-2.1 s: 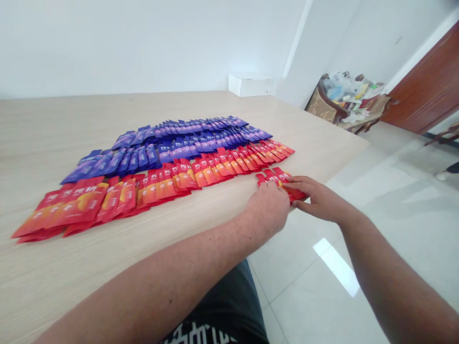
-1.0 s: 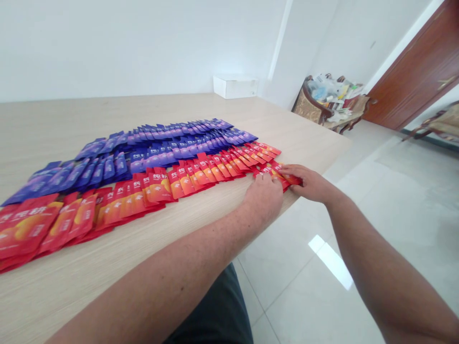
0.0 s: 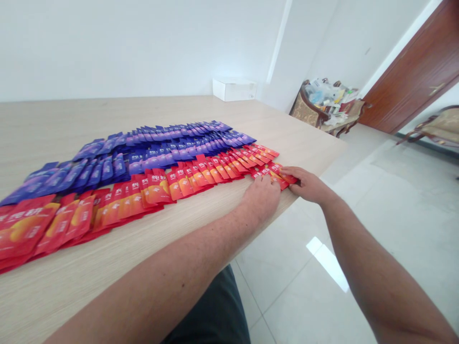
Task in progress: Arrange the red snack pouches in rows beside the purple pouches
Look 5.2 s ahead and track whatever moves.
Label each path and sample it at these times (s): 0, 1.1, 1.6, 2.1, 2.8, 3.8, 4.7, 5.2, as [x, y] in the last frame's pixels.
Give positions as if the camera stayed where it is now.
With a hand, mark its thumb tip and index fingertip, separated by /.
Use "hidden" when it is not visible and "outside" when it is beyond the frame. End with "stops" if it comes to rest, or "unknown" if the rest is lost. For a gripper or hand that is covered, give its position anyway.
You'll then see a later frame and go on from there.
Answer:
red snack pouch: hidden hidden outside outside outside [183, 185] [48, 227] hidden
left hand: [278, 193]/[274, 190] [160, 236]/[174, 220] unknown
right hand: [291, 186]/[279, 173] [295, 208]/[300, 182] unknown

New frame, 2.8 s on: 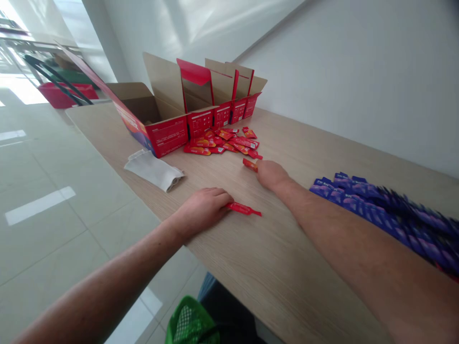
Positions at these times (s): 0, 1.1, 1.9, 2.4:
red snack pouch: [240, 207] hidden hidden [315, 231]
red snack pouch: [252, 165] outside [377, 240] outside
right hand: [258, 170]/[258, 169] outside [366, 220]/[371, 222] [422, 266]/[404, 252]

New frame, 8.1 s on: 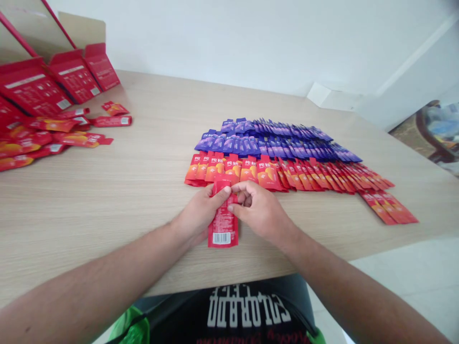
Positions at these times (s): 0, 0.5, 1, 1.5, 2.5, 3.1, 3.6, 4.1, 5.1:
red snack pouch: [224, 216] [234, 214] [243, 210] [284, 213] [301, 179] [306, 192] [303, 180] [299, 173] [300, 171]
red snack pouch: [224, 185] [221, 194] [224, 191] [232, 207] [232, 208] [232, 209] [233, 210] [233, 211] [253, 210]
left hand: [237, 188]/[233, 193] [238, 191]/[237, 191] [244, 201]/[242, 187] [245, 212]/[238, 209] [245, 213]/[237, 209] [246, 213]/[237, 207] [247, 215]/[238, 208] stops
right hand: [230, 207]/[230, 192] [243, 203]/[248, 205] [276, 198]/[254, 192] [314, 189]/[307, 192] [299, 156]/[296, 153] [311, 210]/[312, 188] [309, 193]/[310, 178] [308, 188]/[313, 175] [260, 200]/[259, 192]

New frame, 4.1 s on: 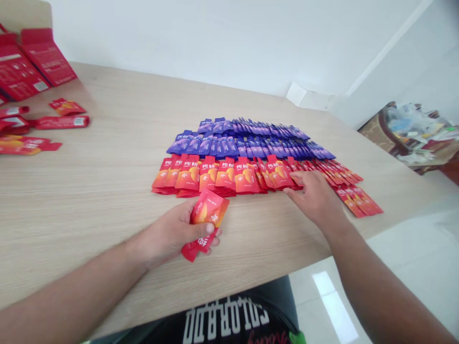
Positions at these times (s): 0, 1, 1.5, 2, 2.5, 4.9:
red snack pouch: [205, 222] [229, 218] [248, 225] [323, 171] [302, 167] hidden
right hand: [287, 189]/[291, 176] [235, 207]/[235, 198] [250, 219]/[255, 224] [327, 165]/[325, 173] [305, 163]/[305, 167] unknown

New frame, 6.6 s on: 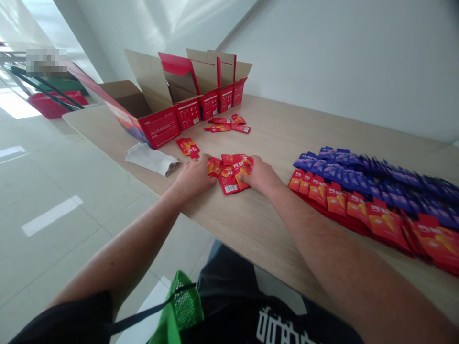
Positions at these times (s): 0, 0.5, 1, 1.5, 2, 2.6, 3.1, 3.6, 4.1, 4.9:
red snack pouch: [211, 167] [210, 163] [322, 254] [336, 257] [353, 266] [359, 275] [359, 275] [359, 275] [359, 275] [370, 270]
red snack pouch: [242, 171] [253, 176] [360, 259] [353, 262] [376, 279] [370, 269] [370, 269] [370, 269] [370, 269] [382, 270]
red snack pouch: [229, 182] [229, 182] [229, 182] [229, 182] [229, 182] [229, 178] [224, 194] [240, 207] [329, 301] [340, 278]
left hand: [214, 178]/[210, 161] [215, 170]/[210, 155] [314, 244]/[329, 239] [330, 274]/[337, 262] [351, 295]/[355, 277] [263, 198]/[263, 193] [243, 210]/[233, 206] [249, 216]/[255, 202] [321, 244]/[328, 239] [342, 313]/[350, 283]
right hand: [239, 177]/[252, 159] [255, 182]/[256, 186] [371, 268]/[361, 265] [377, 272]/[375, 243] [383, 304]/[389, 263] [358, 308]/[346, 276] [360, 309]/[348, 277] [364, 309]/[351, 278] [356, 297]/[348, 268] [367, 301]/[358, 268]

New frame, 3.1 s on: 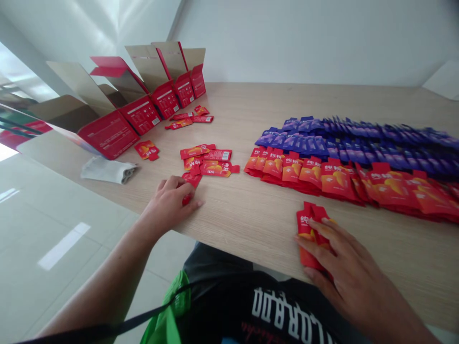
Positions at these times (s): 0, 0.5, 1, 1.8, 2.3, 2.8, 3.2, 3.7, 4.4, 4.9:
red snack pouch: [307, 239] [307, 239] [307, 239] [318, 229] [399, 243] outside outside outside outside outside
red snack pouch: [322, 229] [322, 229] [322, 229] [333, 226] [414, 244] outside outside outside outside outside
red snack pouch: [188, 189] [202, 198] [287, 266] [294, 243] [373, 233] [453, 243] outside outside outside outside
left hand: [200, 201]/[192, 198] [198, 205]/[208, 191] [274, 216]/[282, 210] [291, 273]/[299, 245] [389, 278]/[381, 250] outside outside outside outside outside
right hand: [309, 267]/[299, 240] [311, 265]/[301, 241] [304, 257]/[298, 232] [313, 258]/[308, 230] [396, 277]/[388, 244] outside outside outside outside outside

